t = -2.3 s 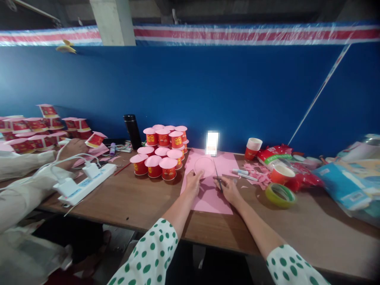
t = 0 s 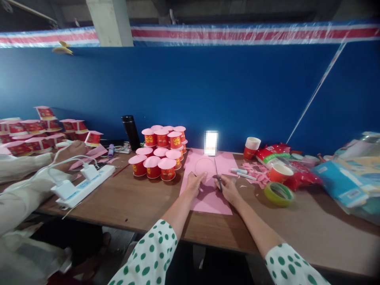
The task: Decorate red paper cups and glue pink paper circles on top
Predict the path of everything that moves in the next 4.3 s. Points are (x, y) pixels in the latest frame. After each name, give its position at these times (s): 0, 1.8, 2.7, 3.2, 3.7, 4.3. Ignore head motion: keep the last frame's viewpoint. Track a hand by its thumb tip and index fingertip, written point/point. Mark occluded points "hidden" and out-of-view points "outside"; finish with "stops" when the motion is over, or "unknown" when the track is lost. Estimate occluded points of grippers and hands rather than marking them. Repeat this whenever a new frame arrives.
right hand: (213, 180)/(212, 177) (213, 181)/(212, 177) (213, 181)/(212, 177) (213, 180)/(211, 177) (213, 181)/(212, 177) (218, 176)/(220, 171)

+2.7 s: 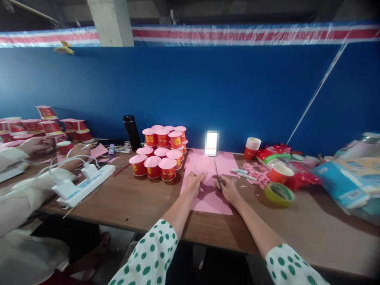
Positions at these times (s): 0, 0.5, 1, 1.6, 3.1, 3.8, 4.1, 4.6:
black-handled scissors: (217, 175) (217, 175) (217, 175) (223, 173) (226, 171) (226, 172) (224, 172) (232, 172)
right hand: (213, 181)/(212, 177) (213, 180)/(212, 177) (213, 181)/(213, 177) (218, 176)/(221, 171) (221, 175)/(225, 169) (221, 177)/(228, 166) (220, 177)/(227, 166) (226, 174)/(233, 165)

